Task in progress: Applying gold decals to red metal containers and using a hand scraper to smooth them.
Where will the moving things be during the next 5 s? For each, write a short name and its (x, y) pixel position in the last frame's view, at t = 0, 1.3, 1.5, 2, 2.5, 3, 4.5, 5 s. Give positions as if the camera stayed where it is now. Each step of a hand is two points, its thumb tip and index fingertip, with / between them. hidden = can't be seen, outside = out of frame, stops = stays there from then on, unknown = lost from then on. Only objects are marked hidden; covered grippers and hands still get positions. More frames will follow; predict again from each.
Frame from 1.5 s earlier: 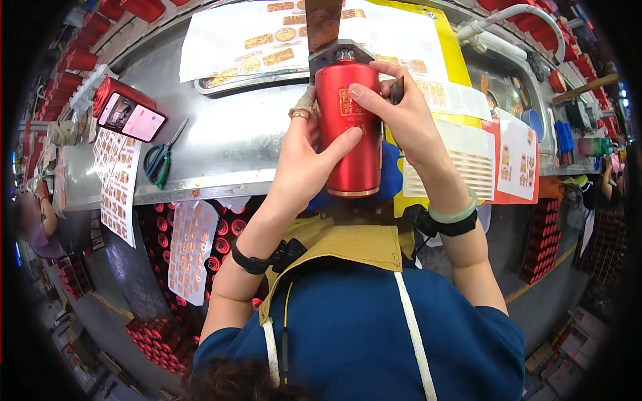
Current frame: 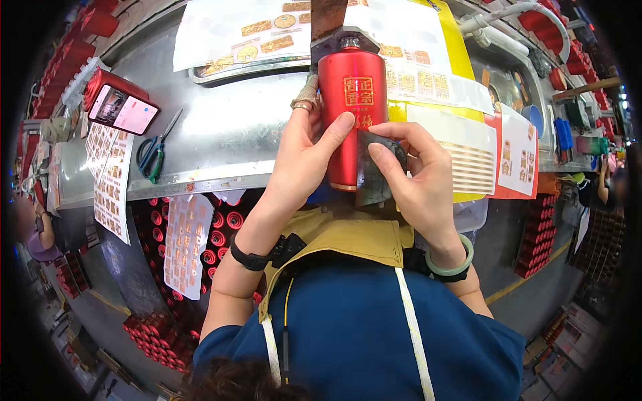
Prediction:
red metal bottle with gold lettering: (352, 112) (353, 116) (353, 115) (353, 116) (355, 114) (355, 114) (356, 114) (380, 132)
dark hand scraper: (379, 165) (398, 86) (398, 85) (393, 66) (357, 171) (370, 163) (444, 43) hidden
left hand: (353, 116)/(326, 78) (362, 118)/(327, 78) (360, 117)/(326, 77) (363, 119)/(329, 79) (224, 101)/(256, 84) (248, 97)/(277, 87) (366, 77)/(341, 51) (346, 45)/(341, 51)
right hand: (374, 148)/(375, 133) (355, 86)/(379, 81) (354, 86)/(378, 82) (401, 53)/(398, 27) (374, 191)/(358, 187) (386, 165)/(367, 157) (449, 51)/(454, 25) (387, 197)/(413, 104)

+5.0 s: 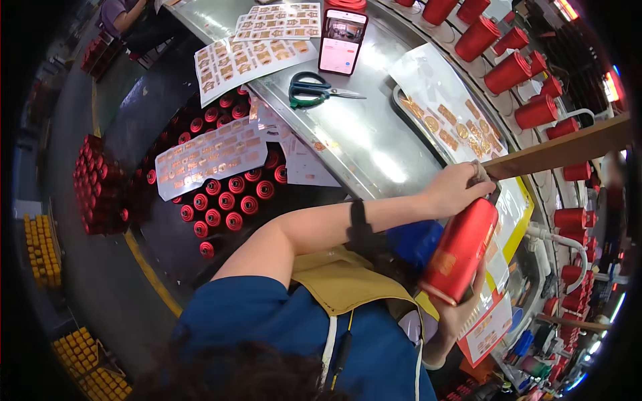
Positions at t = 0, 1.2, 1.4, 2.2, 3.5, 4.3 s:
red metal bottle with gold lettering: (460, 248) (185, 269) (194, 257) (193, 246) hidden hidden
dark hand scraper: hidden hidden hidden hidden (389, 232) (465, 278)
left hand: (488, 189)/(479, 187) (175, 274)/(174, 271) (186, 265)/(186, 259) (218, 255)/(211, 252) (261, 131)/(260, 115) (493, 56)/(482, 27)
right hand: (426, 286)/(481, 248) (400, 210)/(402, 180) (405, 211)/(408, 181) (407, 211)/(412, 180) (377, 229)/(386, 210) (456, 266)/(468, 262)

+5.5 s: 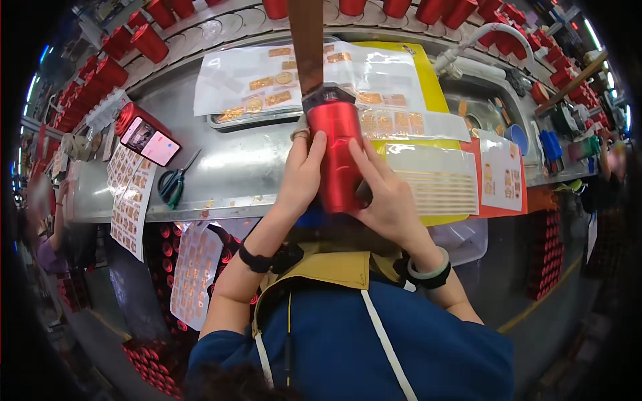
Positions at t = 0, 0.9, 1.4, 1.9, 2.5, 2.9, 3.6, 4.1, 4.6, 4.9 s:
dark hand scraper: hidden (428, 142) (430, 168) (378, 208) (382, 206) (382, 205) (400, 200) stops
thin gold decal strip: hidden (408, 146) (403, 154) (339, 207) (341, 207) (342, 207) (353, 205) stops
left hand: (321, 133)/(324, 127) (340, 204)/(307, 150) (333, 202)/(312, 164) (327, 214)/(311, 163) (330, 208)/(310, 164) (333, 214)/(333, 206) (331, 205)/(332, 202) (336, 207)/(339, 203) (338, 205)/(339, 199) (328, 207)/(333, 198)
right hand: (340, 210)/(356, 141) (415, 154)/(421, 142) (411, 161)/(412, 161) (352, 207)/(356, 206) (353, 205)/(364, 205) (352, 204)/(363, 204) (372, 202)/(381, 203) stops

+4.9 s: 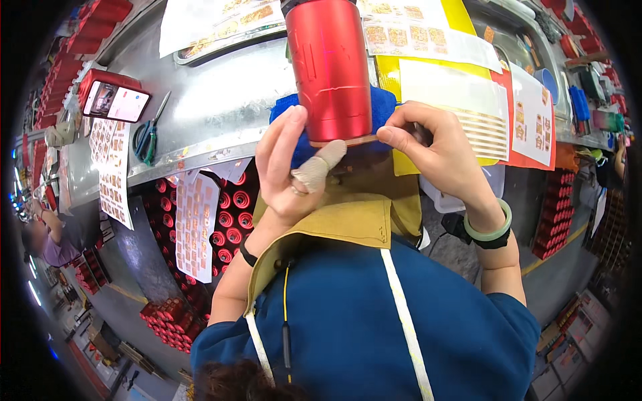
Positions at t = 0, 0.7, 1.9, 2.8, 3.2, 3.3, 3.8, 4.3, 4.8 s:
dark hand scraper: (420, 134) (416, 137) (425, 139) (405, 136) (420, 136) (414, 140) (407, 144) (422, 133) (417, 115)
thin gold decal strip: (355, 141) (355, 142) (356, 142) (348, 143) (348, 142) (348, 144) (351, 141) (355, 140) (335, 144)
left hand: (325, 143)/(330, 131) (337, 137)/(331, 123) (329, 140)/(330, 127) (337, 142)/(327, 127) (329, 140)/(314, 126) (334, 145)/(317, 130) (347, 144)/(324, 122) (339, 147)/(346, 137) (351, 142)/(363, 135)
right hand: (383, 133)/(391, 136) (378, 136)/(387, 137) (384, 140)/(394, 142) (364, 138)/(378, 138) (383, 135)/(396, 139) (379, 137)/(390, 142) (376, 139)/(382, 136) (404, 125)/(396, 120) (419, 117)/(428, 88)

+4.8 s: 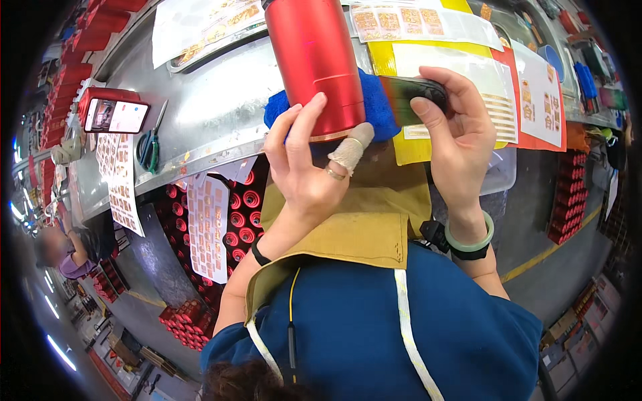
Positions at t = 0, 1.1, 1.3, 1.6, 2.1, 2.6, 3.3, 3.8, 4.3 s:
dark hand scraper: (413, 99) (362, 134) (366, 134) (367, 133) (367, 133) (365, 134) (360, 154) (367, 128) (519, 30)
thin gold decal strip: (331, 136) (326, 136) (325, 136) (327, 136) (330, 136) (327, 136) (337, 135) (316, 140) (328, 144)
left hand: (348, 134)/(358, 125) (330, 118)/(317, 67) (327, 131)/(292, 77) (338, 122)/(324, 71) (332, 129)/(308, 75) (327, 130)/(297, 82) (332, 125)/(299, 72) (324, 133)/(278, 84) (339, 133)/(276, 71)
right hand: (415, 102)/(422, 71) (374, 162)/(367, 148) (381, 156)/(371, 146) (386, 150)/(371, 143) (389, 148)/(374, 141) (387, 146)/(373, 141) (389, 150)/(374, 146) (385, 143)/(369, 139) (494, 27)/(509, 32)

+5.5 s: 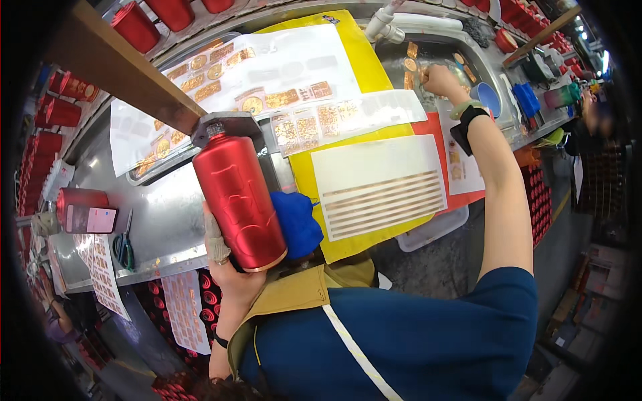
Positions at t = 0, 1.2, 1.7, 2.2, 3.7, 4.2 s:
dark hand scraper: hidden (370, 190) (367, 201) (362, 220) (353, 228) (349, 237)
embossed red metal bottle: (240, 200) (220, 206) stops
gold decal with round emblem: (411, 68) (299, 172) (311, 178) (319, 185) (313, 202) (309, 208)
left hand: (274, 247)/(210, 210) (292, 199)/(272, 151) (282, 218)/(263, 158) (291, 227)/(267, 170) (279, 229)/(241, 181) (276, 221)/(242, 174)
right hand: (425, 82)/(427, 82) (315, 177)/(305, 143) (327, 179)/(324, 140) (313, 214)/(334, 136) (307, 231)/(345, 142) (308, 242)/(333, 152)

